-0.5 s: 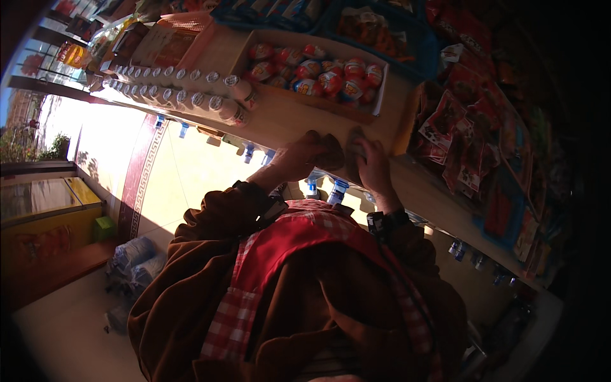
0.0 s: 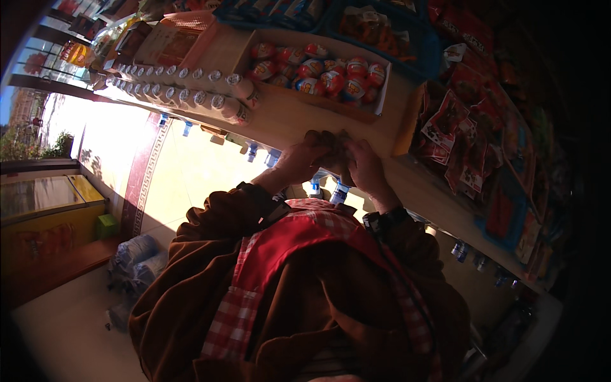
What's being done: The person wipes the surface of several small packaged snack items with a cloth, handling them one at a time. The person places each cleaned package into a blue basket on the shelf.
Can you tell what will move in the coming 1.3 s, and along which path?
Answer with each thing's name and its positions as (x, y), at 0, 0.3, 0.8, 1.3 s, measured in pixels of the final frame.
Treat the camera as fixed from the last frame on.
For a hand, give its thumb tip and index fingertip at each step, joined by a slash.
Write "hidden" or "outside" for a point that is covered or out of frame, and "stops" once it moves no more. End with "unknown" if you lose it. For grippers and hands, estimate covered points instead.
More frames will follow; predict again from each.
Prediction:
brown cloth: (323, 148) (278, 116) (301, 138) (316, 148)
gray-brown cloth: (345, 158) (371, 160) (362, 162) (343, 162)
left hand: (319, 159)/(328, 146) (283, 132)/(278, 111) (294, 145)/(301, 135) (307, 160)/(313, 149)
right hand: (351, 161)/(346, 146) (373, 162)/(371, 148) (367, 165)/(365, 151) (354, 169)/(347, 156)

